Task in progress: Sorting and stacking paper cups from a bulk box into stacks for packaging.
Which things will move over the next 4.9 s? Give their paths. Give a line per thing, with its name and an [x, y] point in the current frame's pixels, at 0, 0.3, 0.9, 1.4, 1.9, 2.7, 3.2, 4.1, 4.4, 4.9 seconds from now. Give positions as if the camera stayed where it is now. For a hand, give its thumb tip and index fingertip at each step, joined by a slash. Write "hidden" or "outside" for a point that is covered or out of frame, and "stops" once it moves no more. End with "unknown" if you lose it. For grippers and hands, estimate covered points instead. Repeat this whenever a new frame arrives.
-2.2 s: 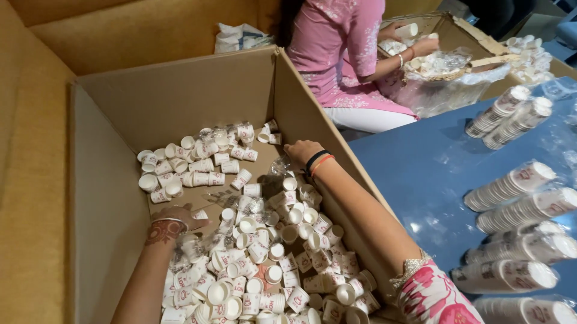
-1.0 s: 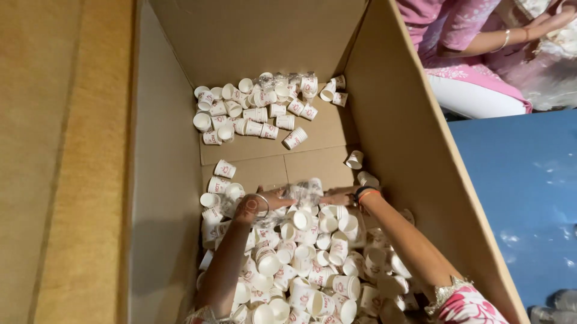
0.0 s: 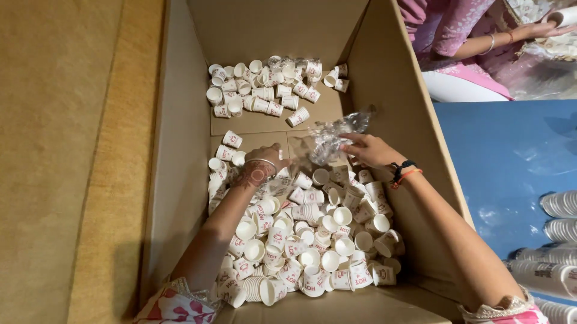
stack of white paper cups: hidden hidden hidden hidden [315, 192] [318, 190] [306, 171] [285, 156] [279, 155] [288, 155]
clear printed plastic sleeve: [337, 137] [327, 143] stops
crumpled clear plastic wrapper: [273, 187] [275, 184] [289, 130] [294, 123] stops
left hand: [291, 163]/[277, 149] [273, 180]/[261, 162] [290, 160]/[274, 123] [291, 186]/[288, 171] [316, 219]/[321, 202] [325, 203]/[322, 185] [313, 183]/[309, 165] [293, 170]/[282, 146] [292, 146]/[270, 127] [304, 161]/[288, 143]
right hand: [340, 151]/[341, 145] [345, 173]/[352, 158] [329, 213]/[328, 196] [348, 193]/[348, 189] [369, 173]/[372, 175] [357, 215]/[356, 209] [341, 202]/[337, 200] [340, 221]/[342, 209] [337, 214]/[331, 205] [347, 202]/[334, 197]

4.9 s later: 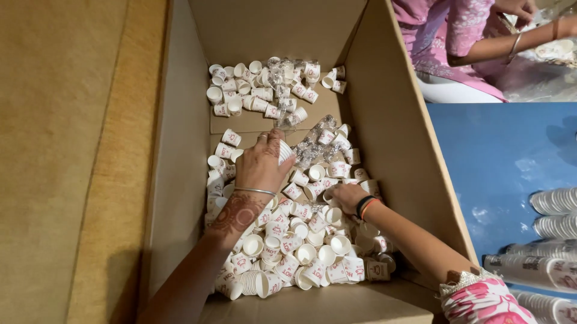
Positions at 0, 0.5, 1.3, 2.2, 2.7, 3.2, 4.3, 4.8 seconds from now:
stack of white paper cups: [280, 153] [295, 162] [302, 163] [299, 187] [301, 188] [304, 171] [310, 182] [309, 182]
few nested paper cups: [330, 195] [327, 145] hidden hidden hidden hidden hidden hidden
few nested paper cups: hidden hidden hidden [357, 186] [339, 173] [318, 160] hidden hidden
few nested paper cups: hidden hidden hidden hidden hidden hidden [352, 198] [331, 160]
left hand: [296, 159]/[281, 142] [314, 173]/[298, 141] [319, 167]/[306, 152] [304, 203]/[290, 186] [308, 198]/[297, 171] [311, 191]/[300, 154] [315, 198]/[311, 163] [313, 198]/[311, 163]
right hand: [340, 201]/[328, 196] [324, 164]/[325, 148] [320, 159]/[306, 164] [358, 200]/[353, 197] [350, 197]/[331, 176] [324, 155]/[317, 154] [368, 215]/[355, 204] [329, 173]/[337, 156]

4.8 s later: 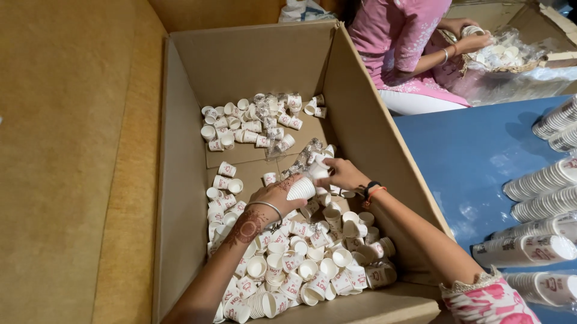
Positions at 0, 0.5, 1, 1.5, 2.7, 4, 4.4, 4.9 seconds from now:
stack of white paper cups: [299, 190] [300, 183] [300, 185] [303, 192] [337, 149] [328, 157] [315, 178] [317, 173]
clear printed plastic sleeve: [305, 157] [305, 157] [305, 157] [305, 157] [315, 149] [297, 148] [296, 151] [296, 155]
left hand: [304, 203]/[299, 174] [304, 199]/[297, 164] [304, 197]/[294, 166] [304, 207]/[303, 178] [307, 167]/[299, 164] [259, 137]/[255, 141] stops
right hand: [317, 182]/[323, 166] [320, 156]/[311, 165] [311, 167]/[302, 176] [309, 172]/[309, 170] [331, 167]/[349, 118] [325, 174]/[344, 125] [319, 194]/[325, 143] [318, 193]/[330, 137]

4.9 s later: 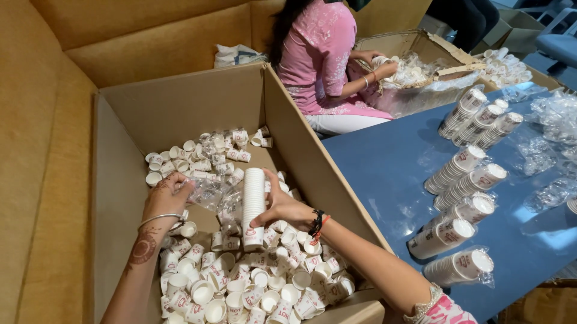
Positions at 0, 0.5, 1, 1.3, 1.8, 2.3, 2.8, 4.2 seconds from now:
stack of white paper cups: [253, 207] [236, 207] [234, 208] [241, 199] [254, 193] [263, 185] [257, 195] [256, 199]
clear printed plastic sleeve: [216, 195] [225, 211] [218, 232] [221, 231] [235, 207] [237, 196] [236, 203] [234, 198]
left hand: [193, 182]/[188, 184] [226, 199]/[228, 174] [234, 206]/[245, 198] [229, 181]/[237, 182] [235, 200]/[231, 187] [225, 188]/[223, 185] [230, 190]/[225, 188] [225, 182]/[225, 177]
right hand: [255, 226]/[263, 170] [267, 230]/[226, 197] [265, 231]/[227, 201] [262, 231]/[241, 180] [262, 223]/[257, 158] [266, 211]/[271, 141] [260, 220]/[264, 155] [260, 221]/[262, 163]

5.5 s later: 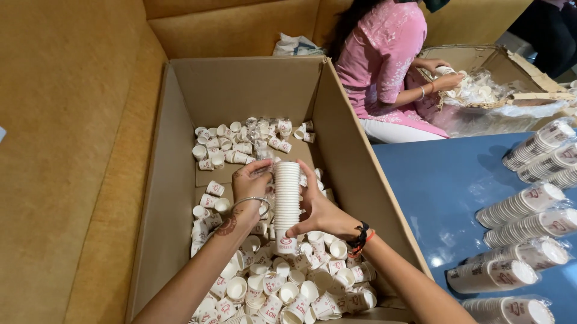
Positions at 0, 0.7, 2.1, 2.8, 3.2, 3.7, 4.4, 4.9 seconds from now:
stack of white paper cups: [287, 206] [329, 157] [299, 175] [272, 184] [269, 180] [279, 187] [290, 213] [305, 194]
clear printed plastic sleeve: [270, 193] [284, 193] [288, 187] [260, 181] [263, 176] [284, 196] [288, 213] [305, 194]
left hand: [270, 171]/[273, 163] [289, 185]/[291, 174] [295, 193]/[291, 167] [299, 203]/[310, 181] [296, 209]/[312, 192] [289, 191]/[290, 170] [292, 184]/[297, 180] [318, 208]/[310, 175]
right hand: [289, 235]/[298, 160] [318, 181]/[365, 132] [318, 176]/[321, 177] [297, 219]/[295, 199] [295, 221]/[295, 207] [295, 206]/[295, 202] [297, 192]/[299, 182] [318, 181]/[318, 180]

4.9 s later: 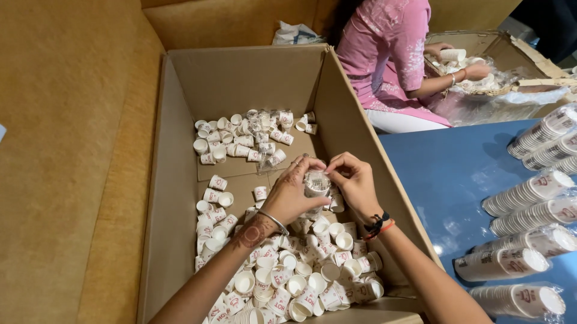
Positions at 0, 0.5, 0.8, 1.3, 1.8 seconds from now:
stack of white paper cups: [316, 186] [308, 189] [306, 190] [301, 207] [321, 162]
clear printed plastic sleeve: [316, 186] [308, 189] [306, 190] [299, 214] [327, 165]
left hand: [330, 201]/[322, 167] [314, 195]/[309, 176] [309, 194]/[306, 167] [307, 198]/[304, 190] [284, 152]/[286, 161]
right hand: [328, 173]/[328, 172] [321, 189]/[311, 172] [315, 192]/[313, 164] [315, 200]/[309, 158] [379, 230]/[427, 168]

